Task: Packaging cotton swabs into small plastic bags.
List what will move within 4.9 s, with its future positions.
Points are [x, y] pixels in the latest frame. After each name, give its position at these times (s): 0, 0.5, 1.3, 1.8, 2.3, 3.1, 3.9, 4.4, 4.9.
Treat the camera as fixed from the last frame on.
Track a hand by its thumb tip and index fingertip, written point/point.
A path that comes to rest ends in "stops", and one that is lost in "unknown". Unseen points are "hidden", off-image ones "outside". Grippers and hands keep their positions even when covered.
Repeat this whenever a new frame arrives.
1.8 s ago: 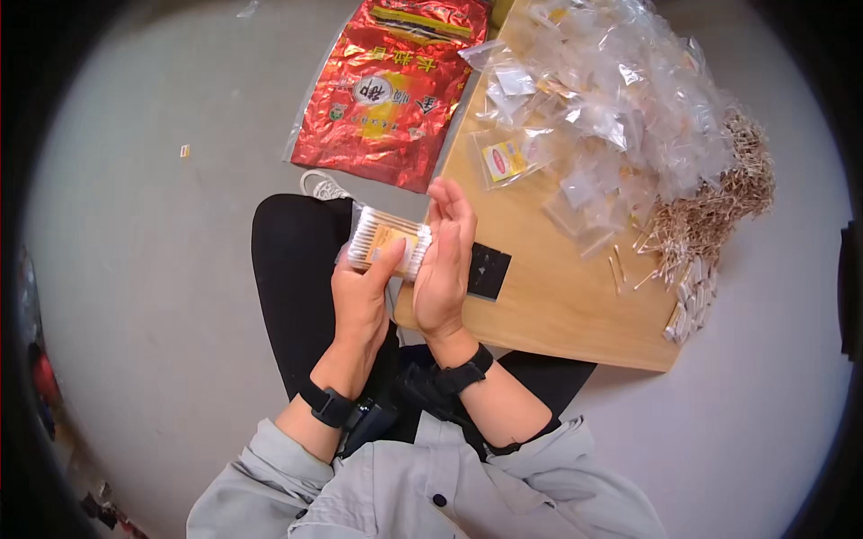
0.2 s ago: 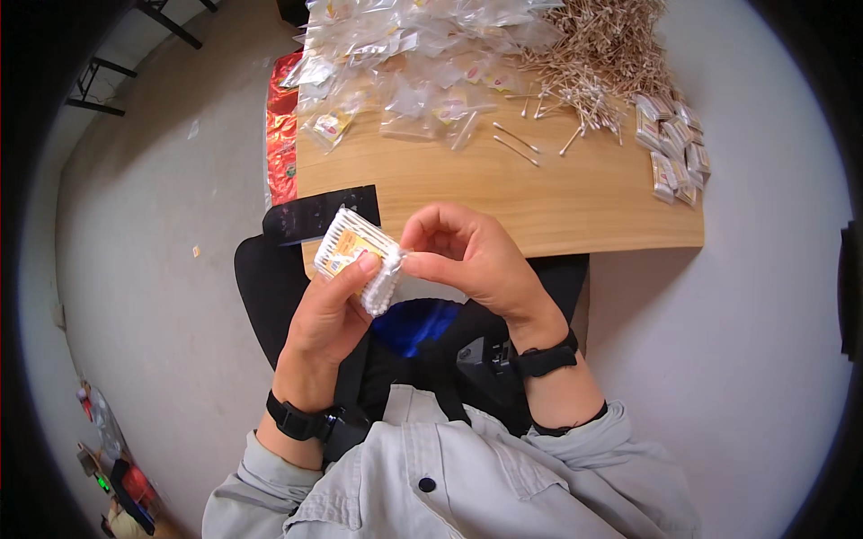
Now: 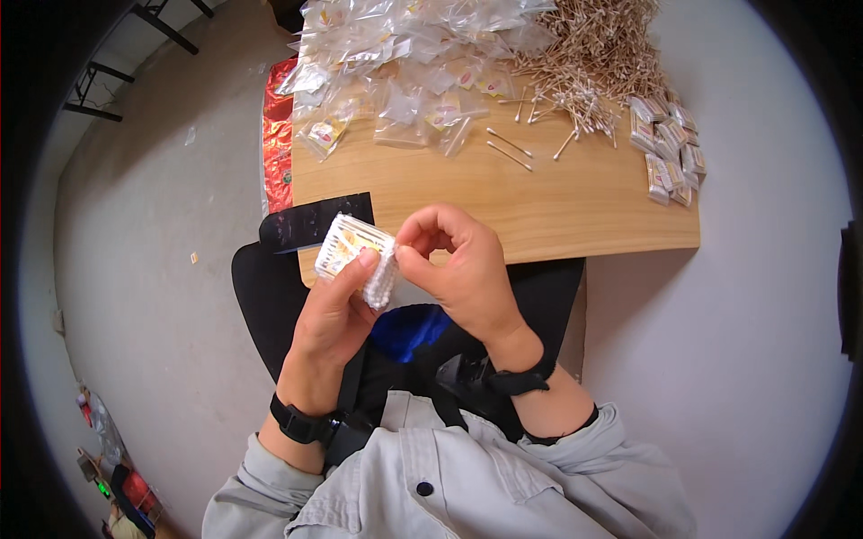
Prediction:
filled cotton swab packet: [357, 259] [363, 245] [412, 234] [417, 241] [419, 247] [417, 255] [412, 258] [417, 243] [414, 244]
left hand: [361, 254]/[377, 237] [359, 233]/[372, 218] [407, 244]/[399, 220] [399, 251]/[399, 237] [399, 252]/[397, 248] [411, 263]/[407, 254] [394, 247]/[401, 249] [403, 234]/[404, 238] [399, 232]/[402, 238]
right hand: [393, 258]/[396, 244] [401, 251]/[409, 215] [445, 231]/[440, 223] [443, 245]/[443, 235] [444, 246]/[442, 239] [428, 259]/[427, 251] [433, 236]/[410, 247] [444, 219]/[403, 230] [434, 222]/[407, 228]

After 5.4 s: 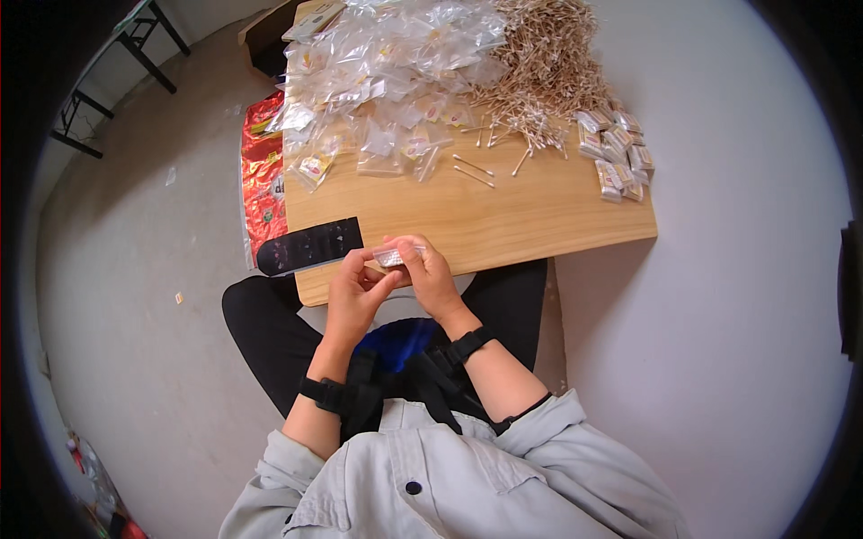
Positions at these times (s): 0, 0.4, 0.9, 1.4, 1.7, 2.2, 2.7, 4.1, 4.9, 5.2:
filled cotton swab packet: [392, 256] [388, 261] [391, 261] [401, 260] [399, 260] [393, 251] [396, 253] [386, 254] [419, 282] [432, 287]
left hand: [396, 273]/[389, 262] [391, 270]/[380, 258] [385, 269]/[377, 257] [385, 258]/[385, 257] [384, 258]/[386, 262] [391, 259]/[384, 257] [391, 261]/[388, 257] [383, 261]/[381, 251] [440, 283]/[424, 264] [451, 284]/[439, 271]
right hand: [404, 241]/[389, 246] [403, 242]/[388, 249] [402, 267]/[393, 250] [401, 270]/[396, 253] [393, 269]/[391, 254] [402, 259]/[402, 252] [405, 260]/[405, 255] [404, 253]/[405, 253] [439, 283]/[408, 259] [445, 288]/[412, 267]

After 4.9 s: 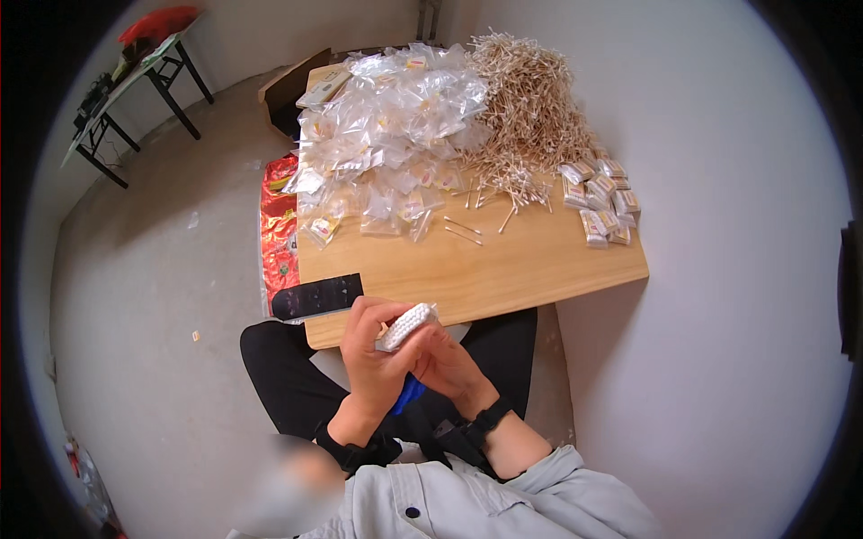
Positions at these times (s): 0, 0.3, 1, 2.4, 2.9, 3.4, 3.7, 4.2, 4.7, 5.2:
filled cotton swab packet: [407, 327] [419, 332] [426, 314] hidden hidden hidden hidden hidden hidden hidden
left hand: [424, 327]/[408, 311] [433, 328]/[421, 317] [427, 333]/[410, 286] [394, 332]/[390, 309] [394, 332]/[391, 308] unknown
right hand: [426, 329]/[400, 308] [432, 334]/[404, 316] [444, 317]/[434, 312] unknown

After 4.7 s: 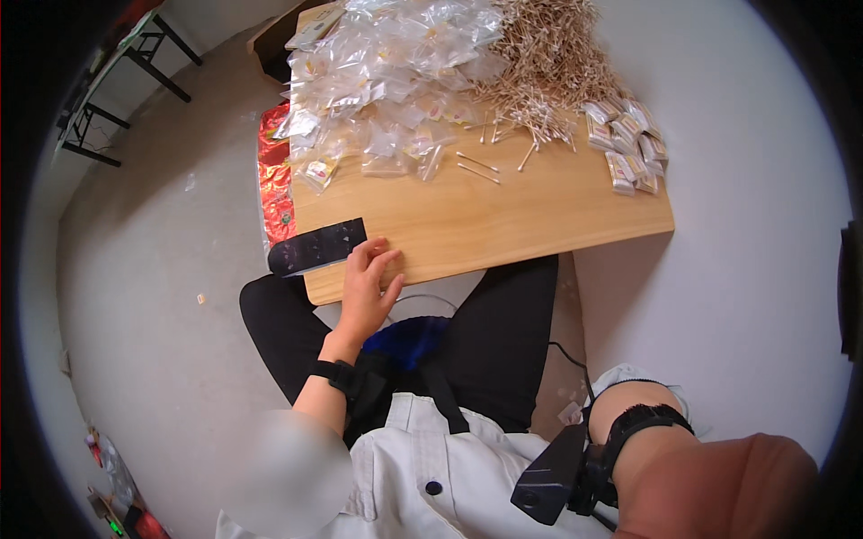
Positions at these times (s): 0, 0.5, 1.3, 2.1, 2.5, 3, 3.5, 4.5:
empty clear plastic bag: [430, 163] [430, 163] [430, 163] [403, 228] [383, 257] [368, 261] [356, 251] [358, 297]
left hand: [398, 279]/[396, 253] [400, 282]/[398, 257] [406, 287]/[404, 258] [397, 249]/[397, 244] [384, 271]/[376, 273] [366, 266]/[372, 269] [354, 258]/[364, 261] [385, 325]/[370, 265]

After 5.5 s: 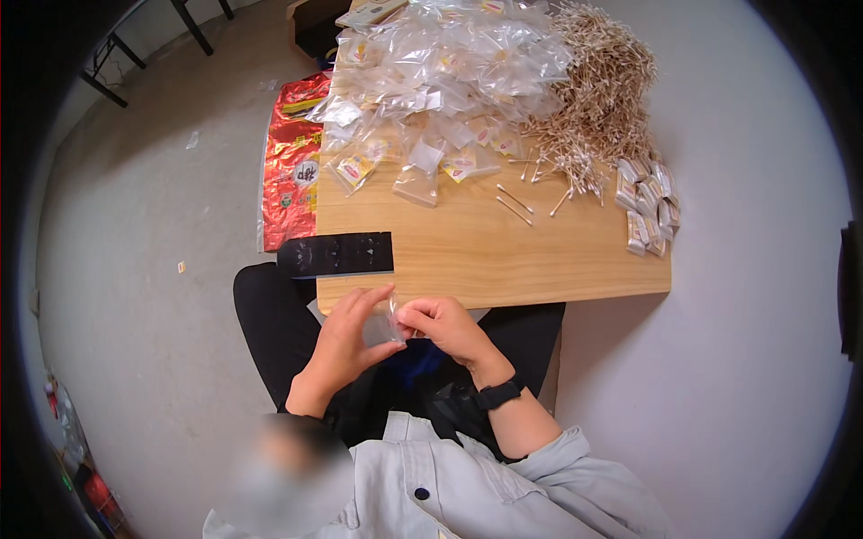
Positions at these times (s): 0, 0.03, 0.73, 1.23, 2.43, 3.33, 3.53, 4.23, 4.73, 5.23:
empty clear plastic bag: [382, 323] [382, 324] [384, 322] [385, 328] [292, 257] [305, 258] stops
pair of wooden cotton swabs: [515, 205] [515, 205] [515, 205] [515, 205] [515, 205] [515, 205] [520, 205] [488, 244] stops
small bunch of cotton swabs: hidden hidden hidden hidden hidden hidden hidden [528, 166] [540, 174] [490, 216]
left hand: [397, 347]/[391, 286] [397, 348]/[391, 286] [398, 349]/[391, 289] [393, 349]/[393, 298] [291, 280]/[292, 236] [394, 324]/[359, 264] [451, 311]/[451, 254] [492, 284]/[488, 235] [499, 283]/[493, 234] [501, 284]/[496, 234]
right hand: [397, 314]/[397, 326] [397, 315]/[397, 326] [392, 314]/[394, 316] [396, 320]/[395, 317] [421, 289]/[420, 290] [480, 252]/[486, 240] [517, 227]/[527, 216] [506, 180]/[525, 180] [534, 189]/[541, 189] [498, 221]/[501, 214]

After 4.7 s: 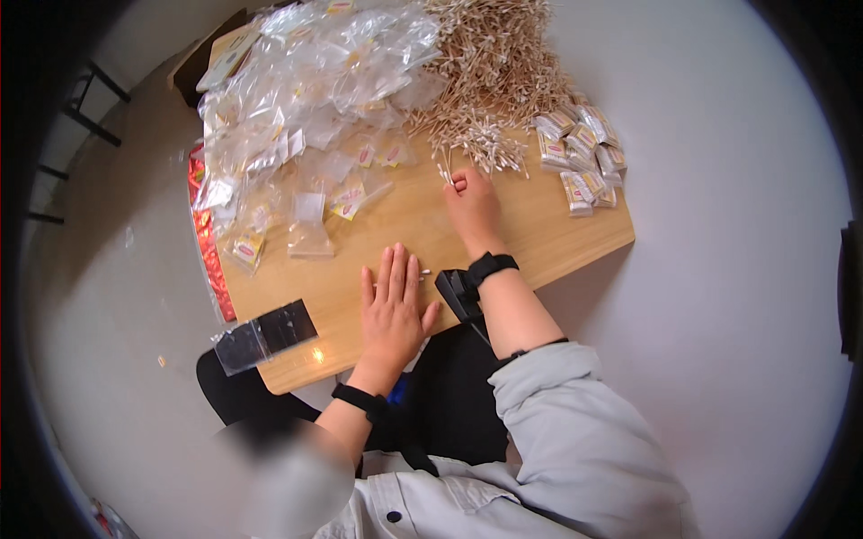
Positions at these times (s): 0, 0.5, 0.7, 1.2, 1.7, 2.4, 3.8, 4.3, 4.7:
small bunch of cotton swabs: [446, 167] [399, 239] [380, 240] [419, 257] [429, 264] [401, 276] [431, 263] stops
few wooden cotton swabs: hidden hidden hidden hidden hidden [483, 195] [415, 240] [429, 231] [421, 229]
left hand: [435, 303]/[410, 256] [437, 303]/[414, 254] [430, 308]/[410, 259] [431, 306]/[404, 257] [438, 310]/[403, 254] [434, 317]/[410, 262] [449, 318]/[420, 258] [451, 318]/[422, 258] unknown
right hand: [446, 185]/[454, 181] [412, 239]/[415, 230] [386, 237]/[394, 227] [435, 255]/[437, 244] [457, 275]/[462, 270] [423, 258]/[424, 250] [438, 242]/[440, 232] [440, 223]/[432, 208] [442, 219]/[446, 211]

